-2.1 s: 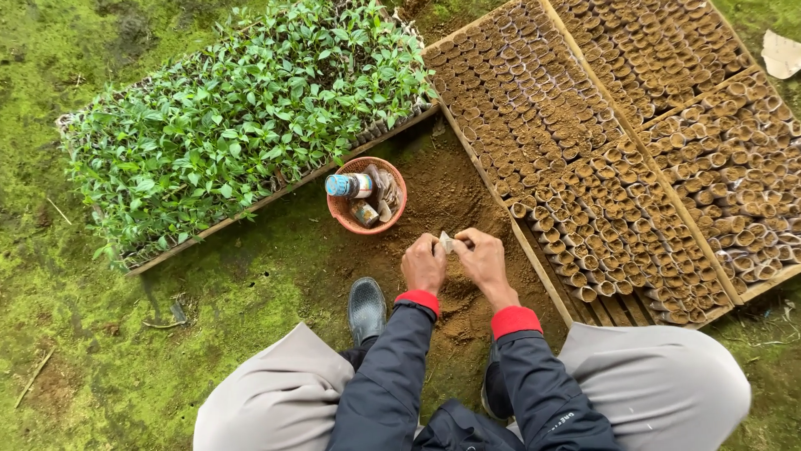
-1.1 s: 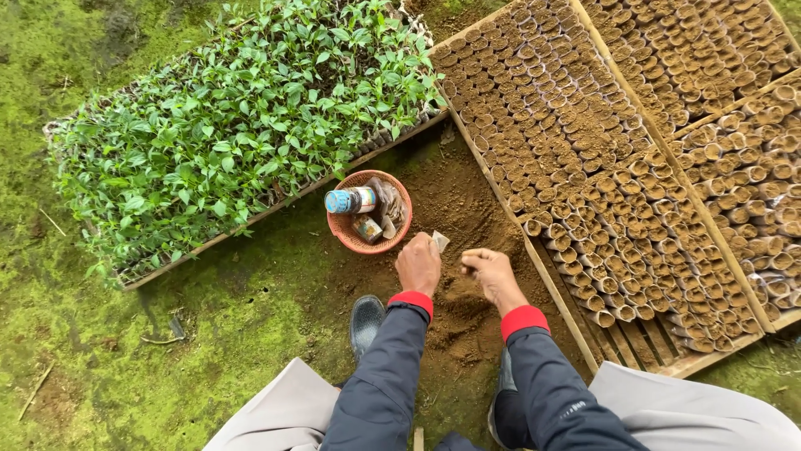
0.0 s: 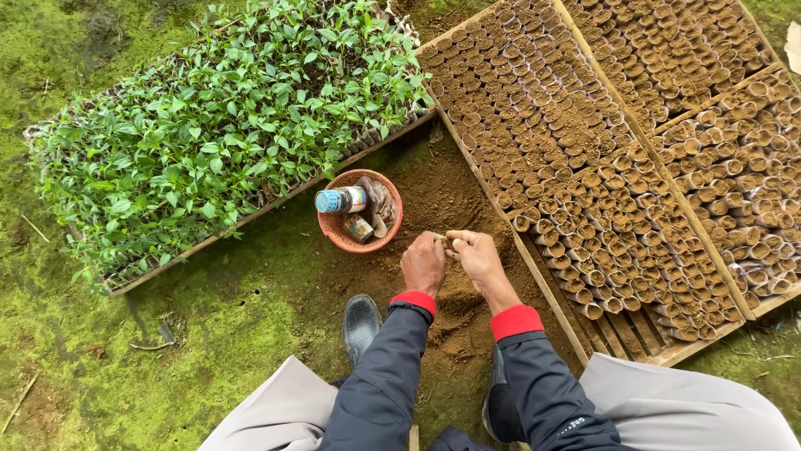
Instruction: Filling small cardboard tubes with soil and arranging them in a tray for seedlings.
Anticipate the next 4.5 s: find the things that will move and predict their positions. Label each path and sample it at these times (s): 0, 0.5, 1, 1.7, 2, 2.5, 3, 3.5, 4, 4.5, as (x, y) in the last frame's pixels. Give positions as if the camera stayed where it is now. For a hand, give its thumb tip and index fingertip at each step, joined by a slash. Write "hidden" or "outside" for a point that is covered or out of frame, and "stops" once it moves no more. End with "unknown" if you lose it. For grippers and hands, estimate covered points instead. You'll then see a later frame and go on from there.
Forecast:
left hand: (437, 243)/(438, 244) (439, 242)/(442, 243) (426, 241)/(431, 247) (439, 242)/(442, 238) (434, 239)/(439, 235) (424, 240)/(430, 239) (425, 234)/(432, 231) (432, 231)/(439, 227) (434, 231)/(440, 227) (425, 237)/(433, 233)
right hand: (456, 241)/(448, 231) (453, 253)/(443, 237) (450, 251)/(448, 249) (451, 258)/(443, 244) (451, 259)/(446, 258) (448, 297)/(457, 272) (469, 251)/(470, 244) (457, 239)/(454, 229) (460, 239)/(454, 229) (490, 251)/(491, 242)

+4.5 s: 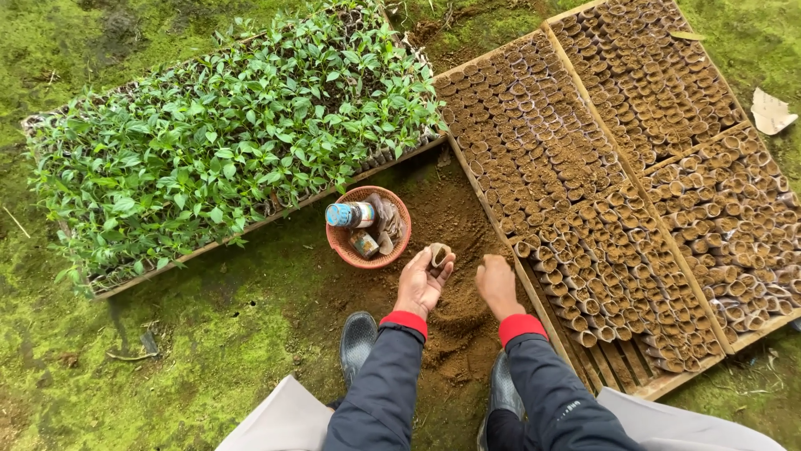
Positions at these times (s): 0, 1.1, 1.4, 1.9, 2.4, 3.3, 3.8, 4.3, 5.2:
small pale seedling tube: (438, 256) (445, 241) (448, 240) (450, 239) (451, 240) (437, 245) (437, 236) (444, 239) (489, 252)
left hand: (425, 248)/(433, 245) (432, 230)/(439, 228) (436, 229)/(442, 229) (438, 229)/(444, 228) (440, 229)/(448, 229) (422, 239)/(439, 237) (422, 232)/(439, 230) (427, 234)/(446, 231) (469, 245)/(492, 244)
right hand: (482, 267)/(484, 259) (461, 242)/(464, 237) (462, 238)/(461, 231) (470, 240)/(462, 231) (474, 242)/(461, 229) (459, 262)/(468, 246) (446, 298)/(448, 300) (479, 242)/(477, 237) (505, 251)/(497, 244)

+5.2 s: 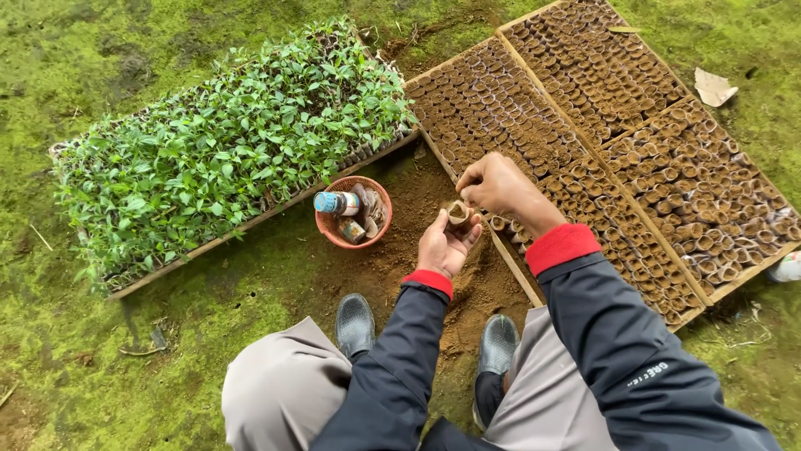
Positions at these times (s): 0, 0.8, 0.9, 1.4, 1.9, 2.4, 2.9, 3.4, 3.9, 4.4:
small pale seedling tube: (458, 214) (461, 209) (461, 208) (461, 208) (461, 206) (449, 211) (432, 218) (426, 217) (429, 218) (456, 220)
left hand: (440, 210)/(460, 206) (443, 207)/(462, 202) (444, 207)/(460, 202) (445, 206)/(459, 203) (446, 204)/(460, 201) (432, 210)/(450, 207) (417, 218)/(434, 213) (410, 217)/(428, 213) (413, 218)/(429, 214) (439, 216)/(455, 215)
right hand: (465, 198)/(458, 193) (461, 196)/(455, 195) (461, 197)/(456, 197) (461, 199)/(455, 197) (465, 201)/(457, 202) (468, 181)/(463, 184) (449, 245)/(458, 235) (430, 280)/(441, 262) (458, 216)/(453, 208) (457, 216)/(449, 215)

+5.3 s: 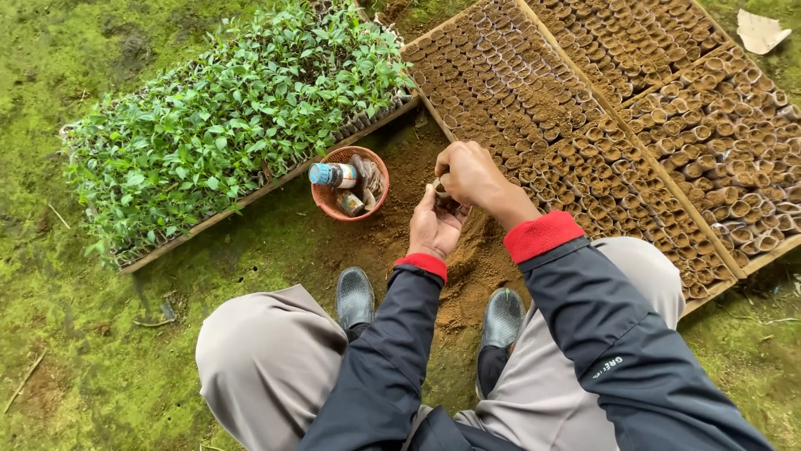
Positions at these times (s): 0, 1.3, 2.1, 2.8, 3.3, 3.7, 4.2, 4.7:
small pale seedling tube: (442, 190) (456, 186) (512, 208) (510, 212) (509, 212) (508, 211) (509, 211) hidden
left hand: (427, 186)/(443, 184) (437, 181)/(458, 190) (493, 217)/(496, 219) (504, 219)/(499, 215) (499, 219)/(496, 213) (497, 216)/(491, 212) (484, 213)/(483, 216) (440, 228)/(435, 224)
right hand: (445, 178)/(433, 182) (457, 184)/(451, 182) (515, 202)/(510, 200) (513, 212)/(510, 209) (507, 210)/(510, 209) (507, 210)/(511, 213) (507, 207)/(512, 212) (477, 214)/(474, 209)

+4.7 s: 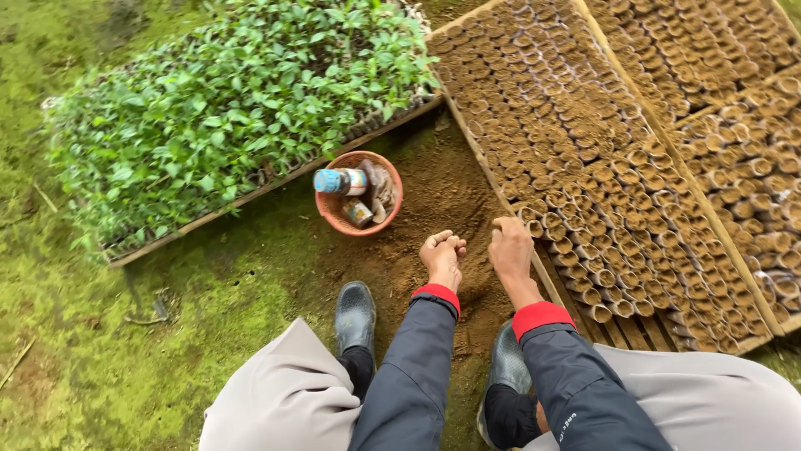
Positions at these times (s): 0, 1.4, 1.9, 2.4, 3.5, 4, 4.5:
small pale seedling tube: hidden (429, 209) (477, 215) (463, 215) (443, 216) (443, 217) (441, 225)
left hand: (454, 238)/(448, 233) (404, 220)/(430, 221) (452, 219)/(470, 226) (454, 214)/(459, 213) (446, 222)/(448, 221) (443, 223)/(444, 225) (426, 218)/(435, 220)
right hand: (496, 229)/(493, 222) (439, 206)/(441, 196) (492, 202)/(493, 193) (481, 205)/(481, 203) (454, 212)/(456, 213) (460, 210)/(455, 212) (453, 222)/(451, 220)

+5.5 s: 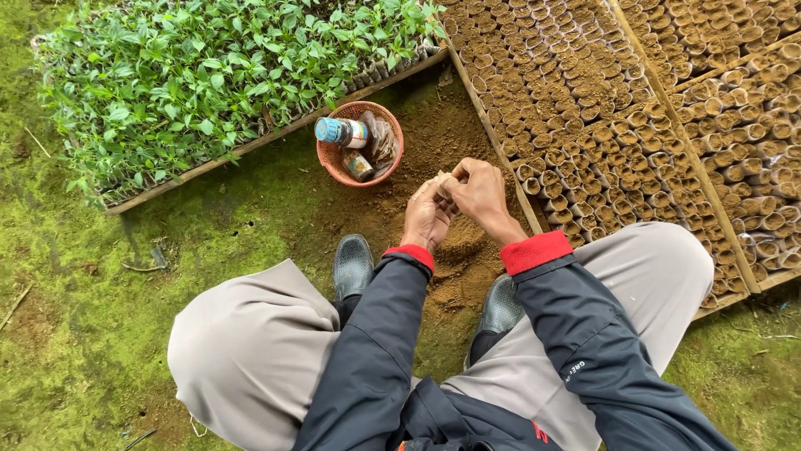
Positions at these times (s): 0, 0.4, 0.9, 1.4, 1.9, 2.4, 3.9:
small pale seedling tube: (442, 185) (435, 188) (426, 181) (429, 183) (436, 186) (454, 184) (445, 185)
left hand: (441, 177)/(442, 179) (425, 180)/(428, 185) (414, 176)/(418, 182) (415, 177)/(422, 180) (422, 176)/(426, 180) (446, 186)/(445, 176) (441, 189)/(442, 193)
right hand: (448, 179)/(451, 183) (441, 169)/(450, 174) (429, 235)/(430, 205) (448, 207)/(448, 202) (444, 185)/(450, 180) (456, 179)/(461, 184) (455, 176)/(452, 172)

